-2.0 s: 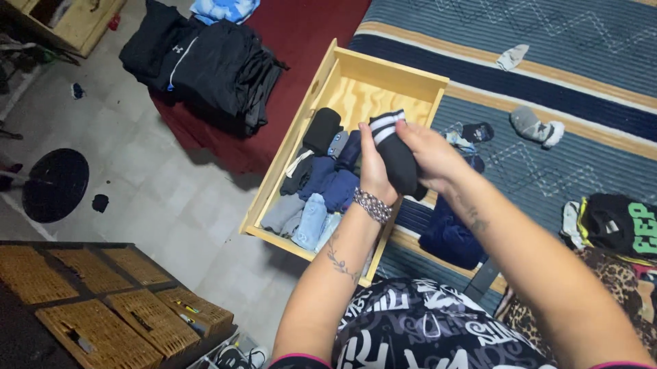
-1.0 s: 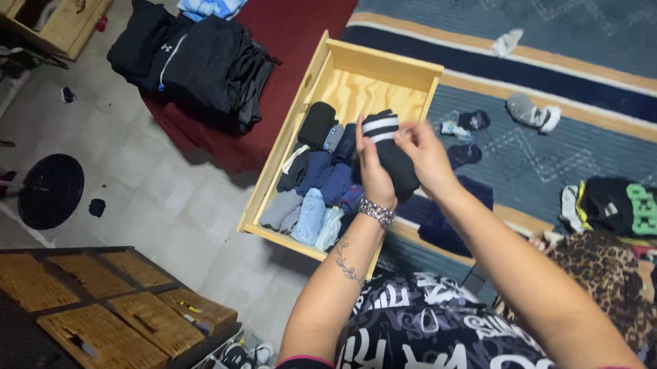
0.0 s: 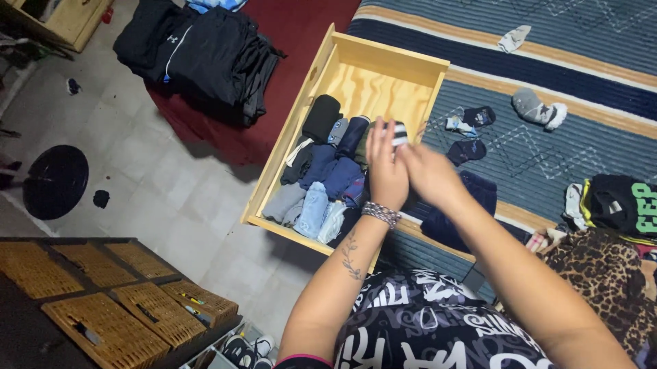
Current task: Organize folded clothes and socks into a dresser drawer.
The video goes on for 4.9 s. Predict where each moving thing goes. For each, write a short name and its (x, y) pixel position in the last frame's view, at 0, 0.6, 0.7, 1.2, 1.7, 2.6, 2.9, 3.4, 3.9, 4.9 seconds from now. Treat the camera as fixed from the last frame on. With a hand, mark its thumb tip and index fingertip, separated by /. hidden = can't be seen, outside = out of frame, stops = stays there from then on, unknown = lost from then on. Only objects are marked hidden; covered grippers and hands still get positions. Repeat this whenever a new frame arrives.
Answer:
black garment with white stripes: (398, 136) (401, 165) (401, 168) (402, 158) (392, 148) (379, 198) (412, 173) (402, 155) (398, 156) (382, 156)
left hand: (401, 147)/(392, 121) (395, 150)/(367, 129) (400, 154)/(370, 130) (380, 167)/(377, 125) (378, 156)/(358, 124) (375, 197)/(362, 172) (378, 189)/(373, 177) (382, 179)/(389, 156) (379, 167)/(389, 153) (384, 167)/(395, 145)
right hand: (408, 143)/(410, 146) (407, 147)/(395, 155) (406, 149)/(405, 142) (418, 131)/(391, 140) (393, 146)/(397, 137) (381, 198)/(378, 185) (408, 166)/(434, 146) (394, 156)/(414, 140) (392, 176)/(393, 158) (443, 263)/(444, 252)

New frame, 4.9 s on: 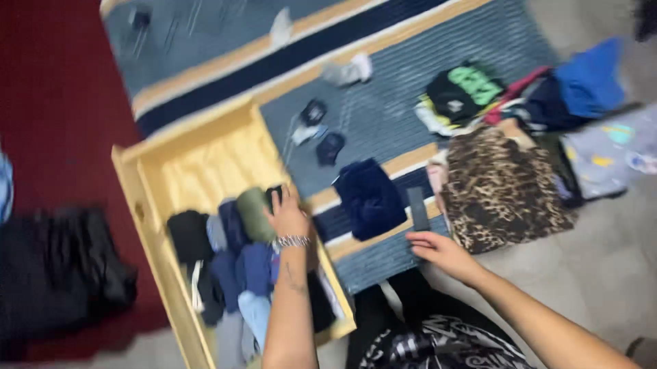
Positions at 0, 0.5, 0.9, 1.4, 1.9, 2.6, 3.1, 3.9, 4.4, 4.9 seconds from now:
bright blue garment: (592, 78) (592, 78) (597, 49) outside (540, 128) (341, 227) (312, 230) (312, 236) (318, 249) (300, 242)
left hand: (301, 209)/(292, 185) (464, 192)/(469, 168) (533, 177)/(530, 167) (588, 169)/(584, 158) (627, 157)/(624, 111) (327, 294)/(293, 263) (297, 273)/(307, 232) (315, 272)/(277, 264) (300, 303)/(264, 278) (298, 295)/(266, 278)
right hand: (414, 253)/(407, 238) (577, 136)/(592, 118) (567, 95)/(601, 64) outside (637, 118)/(614, 108) (351, 241)/(349, 218) (306, 248)/(302, 220) (305, 239)/(304, 229) (307, 232)/(303, 245) (308, 270)/(305, 243)

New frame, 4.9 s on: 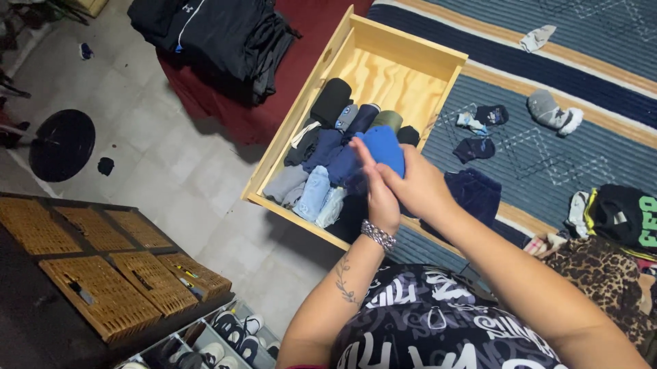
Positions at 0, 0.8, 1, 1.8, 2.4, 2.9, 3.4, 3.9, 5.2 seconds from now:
bright blue garment: (383, 154) (381, 160) (389, 164) (422, 193) (433, 209) (381, 112) (362, 37) (346, 26) (520, 236)
left hand: (368, 163)/(353, 142) (353, 154)/(353, 135) (360, 149)/(357, 133) (394, 188)/(384, 180) (396, 203)/(388, 200) (336, 155)/(319, 146) (297, 139)/(293, 126) (300, 130)/(297, 119) (338, 144)/(326, 123)
right hand: (387, 159)/(397, 147) (383, 155)/(394, 154) (404, 143)/(381, 160) (398, 189)/(399, 188) (404, 226)/(412, 202) (390, 145)/(403, 148) (377, 75)/(398, 81) (357, 75)/(372, 75) (470, 183)/(473, 178)

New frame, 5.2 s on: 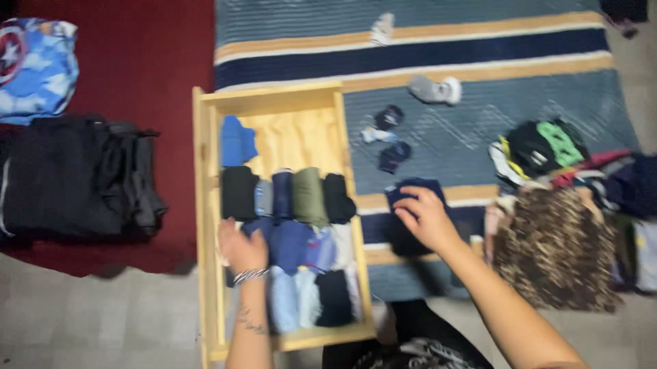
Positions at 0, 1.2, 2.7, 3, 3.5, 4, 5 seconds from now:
dark navy pants: (634, 184) (634, 184) (653, 210) (647, 217) (626, 236) (604, 244) (468, 223)
left hand: (256, 232)/(231, 220) (546, 317)/(557, 288) outside outside outside (594, 287)/(587, 268) (467, 257)/(450, 250)
right hand: (399, 213)/(399, 206) (623, 343)/(626, 338) outside outside outside outside (536, 214)/(541, 206)

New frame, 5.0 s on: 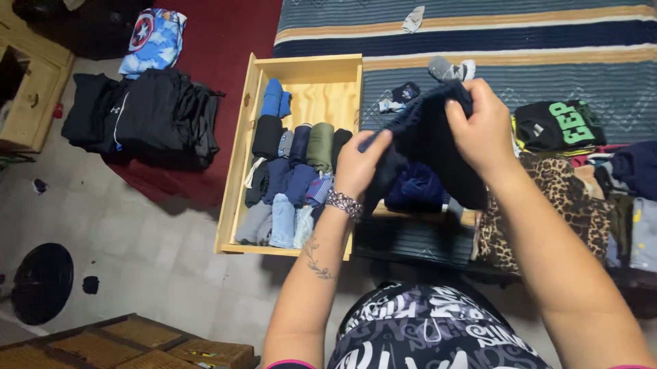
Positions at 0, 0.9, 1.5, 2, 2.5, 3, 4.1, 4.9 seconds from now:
dark navy pants: (423, 138) (386, 173) (373, 172) (348, 156) (360, 180) (361, 178) (336, 190) (359, 180)
left hand: (395, 141)/(390, 144) (347, 146)/(328, 134) (337, 149)/(375, 131) (326, 161)/(326, 137) (330, 167)/(330, 141) (339, 177)/(338, 149) (351, 200)/(320, 173) (331, 191)/(320, 166)
right hand: (450, 102)/(458, 97) (388, 116)/(389, 91) (360, 132)/(353, 155) (351, 167)/(361, 146) (368, 170)/(365, 160) (369, 144)/(353, 166) (347, 177)/(359, 167) (356, 163)/(356, 162)

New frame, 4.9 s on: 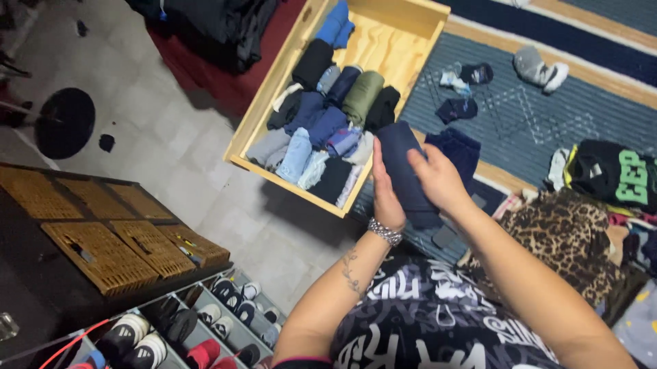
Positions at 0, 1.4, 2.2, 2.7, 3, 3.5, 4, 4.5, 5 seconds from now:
dark navy pants: (407, 172) (372, 50) (366, 19) (360, 14) (366, 16) (357, 29) (357, 29) hidden hidden
left hand: (376, 170)/(374, 140) (309, 77)/(293, 61) (303, 87)/(300, 88) (303, 85)/(300, 87) (305, 83)/(301, 85) (297, 84)/(291, 87) unknown
right hand: (410, 153)/(408, 152) (391, 58)/(410, 61) (369, 48)/(396, 41) (374, 48)/(384, 41) (368, 54)/(383, 43) (356, 60)/(364, 54) (515, 236)/(513, 232) (559, 260)/(595, 275) outside

